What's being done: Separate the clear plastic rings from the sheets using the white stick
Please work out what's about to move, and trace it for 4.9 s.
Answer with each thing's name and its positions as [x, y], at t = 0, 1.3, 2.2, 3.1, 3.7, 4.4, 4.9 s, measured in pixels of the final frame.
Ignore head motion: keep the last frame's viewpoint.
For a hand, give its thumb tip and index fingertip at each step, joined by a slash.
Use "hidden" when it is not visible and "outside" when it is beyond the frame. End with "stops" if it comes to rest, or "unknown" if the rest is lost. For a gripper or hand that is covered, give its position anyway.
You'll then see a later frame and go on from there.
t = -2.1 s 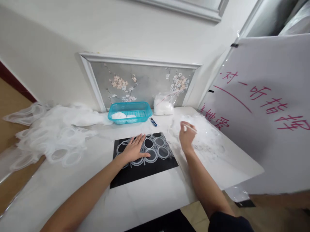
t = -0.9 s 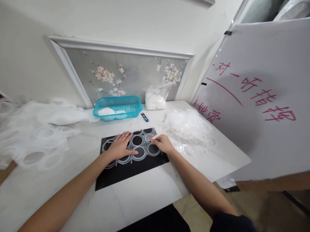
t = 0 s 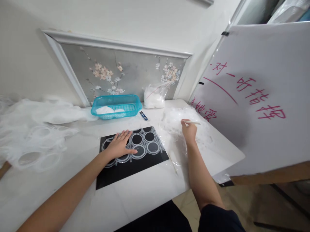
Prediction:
white stick: [192, 122] [162, 141] [176, 145] [162, 148] [162, 149] [158, 149] [158, 148]
left hand: [136, 151]/[131, 132] [159, 145]/[155, 131] [160, 152]/[159, 135] [146, 154]/[145, 139] stops
right hand: [185, 120]/[183, 121] [162, 135]/[158, 135] [164, 149]/[161, 151] [151, 151]/[149, 153] stops

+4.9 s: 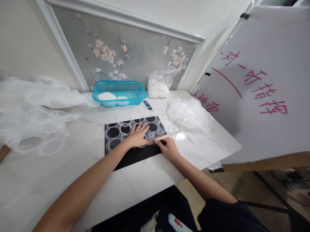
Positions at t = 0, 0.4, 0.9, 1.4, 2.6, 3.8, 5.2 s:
white stick: [164, 137] [180, 115] [185, 118] [188, 126] [162, 147] [195, 116] [156, 135]
left hand: [152, 143]/[149, 127] [152, 143]/[150, 126] [154, 143]/[151, 130] [161, 159]/[160, 149] [161, 159]/[157, 149] [139, 164]/[142, 149] [142, 164]/[138, 147]
right hand: [155, 140]/[153, 142] [168, 119]/[164, 121] [172, 116]/[169, 118] [172, 125]/[168, 126] [156, 143]/[154, 144] [182, 111]/[178, 111] [145, 142]/[144, 144]

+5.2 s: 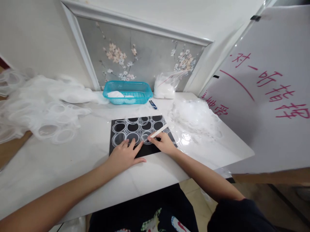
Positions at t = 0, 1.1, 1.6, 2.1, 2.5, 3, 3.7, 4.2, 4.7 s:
white stick: [159, 131] [153, 145] [204, 117] [140, 135] [147, 130] [146, 131] [144, 137] [181, 116] [163, 119]
translucent sheet of plastic rings: [140, 131] [140, 132] [140, 129] [140, 131] [141, 134] [140, 132] [142, 131] [150, 133] [142, 134]
left hand: [144, 160]/[141, 142] [146, 160]/[147, 142] [143, 159]/[146, 143] [142, 158]/[138, 148] [141, 159]/[137, 148] [141, 159]/[137, 149] [141, 158]/[137, 150] [138, 155]/[134, 153] [140, 159]/[140, 146]
right hand: [148, 138]/[147, 140] [148, 143]/[144, 145] [186, 113]/[180, 111] [131, 139]/[127, 142] [134, 139]/[134, 140] [133, 141]/[133, 143] [134, 143]/[131, 145] [167, 111]/[163, 111] [145, 120]/[143, 120]

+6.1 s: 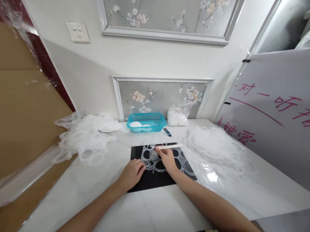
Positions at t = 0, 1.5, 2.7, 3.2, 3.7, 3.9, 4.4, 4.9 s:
white stick: [167, 147] [144, 155] [143, 156] [182, 129] [211, 131] [223, 131] [145, 145] [145, 147]
left hand: [145, 167]/[146, 170] [132, 172]/[134, 160] [133, 172]/[133, 157] [133, 174]/[131, 153] [134, 167]/[133, 156] [135, 166]/[135, 156] [145, 175]/[143, 164] [145, 174]/[144, 163]
right hand: [156, 147]/[155, 149] [134, 166]/[134, 168] [135, 167]/[133, 170] [170, 128]/[165, 129] unknown

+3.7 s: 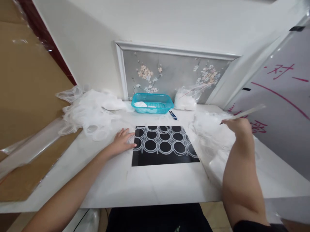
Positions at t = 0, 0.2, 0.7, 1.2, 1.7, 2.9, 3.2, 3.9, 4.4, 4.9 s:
white stick: [222, 115] [237, 117] [148, 125] [148, 127] [177, 107] [163, 130] [163, 131] [161, 130] [160, 134] [162, 130]
left hand: [136, 145]/[134, 134] [136, 144]/[137, 135] [146, 152]/[144, 143] [146, 151]/[145, 142] [146, 152]/[144, 143] [151, 155]/[153, 144] stops

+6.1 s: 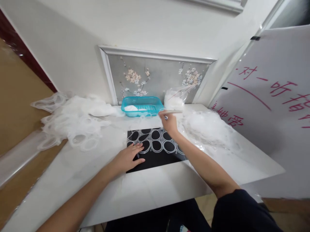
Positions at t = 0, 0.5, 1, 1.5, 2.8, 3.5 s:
white stick: [171, 112] [166, 132] [164, 132] [157, 139] [170, 130] [166, 133]
left hand: [144, 158]/[144, 148] [156, 151]/[155, 146] [154, 151]/[154, 145] [154, 150]/[154, 145] [162, 149]/[162, 143] [161, 148]/[161, 143]
right hand: [161, 115]/[156, 115] [156, 137]/[155, 138] [155, 137]/[153, 137] [154, 139]/[151, 140] [164, 135]/[163, 136] [169, 132]/[166, 131]

